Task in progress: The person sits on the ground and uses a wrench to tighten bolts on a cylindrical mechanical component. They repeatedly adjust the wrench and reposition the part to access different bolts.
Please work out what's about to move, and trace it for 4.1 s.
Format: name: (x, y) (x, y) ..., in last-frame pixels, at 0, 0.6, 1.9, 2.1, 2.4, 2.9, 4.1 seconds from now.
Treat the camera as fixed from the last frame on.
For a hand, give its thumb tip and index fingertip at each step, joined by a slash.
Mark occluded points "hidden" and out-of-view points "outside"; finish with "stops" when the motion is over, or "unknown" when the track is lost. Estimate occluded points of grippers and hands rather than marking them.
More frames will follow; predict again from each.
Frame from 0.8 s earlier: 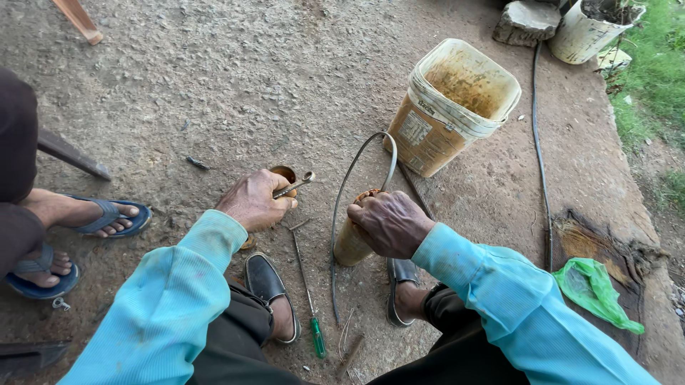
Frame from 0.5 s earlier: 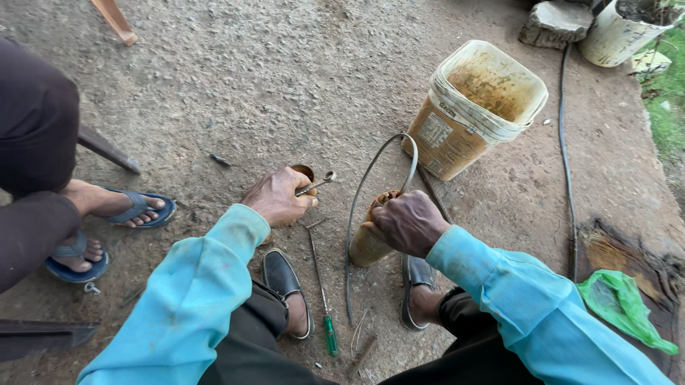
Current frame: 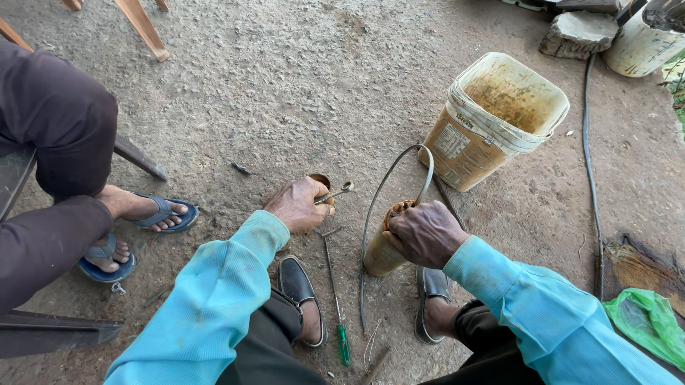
steel combination wrench: (324, 198) (323, 201) (355, 230) (372, 284) (389, 285) (390, 286) (385, 289)
rusty cylindrical pump motor with cable: (387, 243) (387, 245) (396, 249) (406, 245) stops
left hand: (333, 212)/(327, 208) (332, 213)/(326, 210) (358, 234)/(357, 245) (381, 261)/(384, 275) (392, 260)/(398, 273) stops
right hand: (385, 231)/(412, 239) (381, 231)/(404, 235) (395, 227)/(419, 222) (424, 212)/(447, 206) (413, 223)/(429, 217) (407, 213)/(417, 216) (408, 203)/(406, 210)

